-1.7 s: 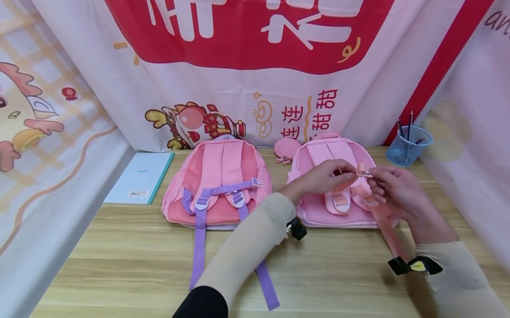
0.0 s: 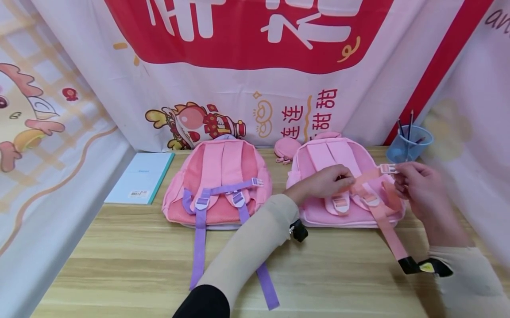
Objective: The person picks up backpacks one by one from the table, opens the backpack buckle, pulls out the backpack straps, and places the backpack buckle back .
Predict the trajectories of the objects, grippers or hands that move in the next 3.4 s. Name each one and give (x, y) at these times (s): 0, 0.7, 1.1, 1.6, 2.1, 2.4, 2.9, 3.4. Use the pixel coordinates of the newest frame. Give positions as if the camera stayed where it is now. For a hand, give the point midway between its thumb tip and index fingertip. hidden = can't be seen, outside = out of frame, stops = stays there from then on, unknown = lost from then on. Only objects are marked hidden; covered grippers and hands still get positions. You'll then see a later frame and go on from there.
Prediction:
peach backpack chest strap with buckle: (371, 176) (374, 180) (373, 187) (372, 191) stops
left hand: (348, 183) (342, 191) (338, 193) stops
right hand: (389, 165) (395, 173) (398, 184) (397, 189) (395, 194) (394, 195) (393, 195) (399, 191)

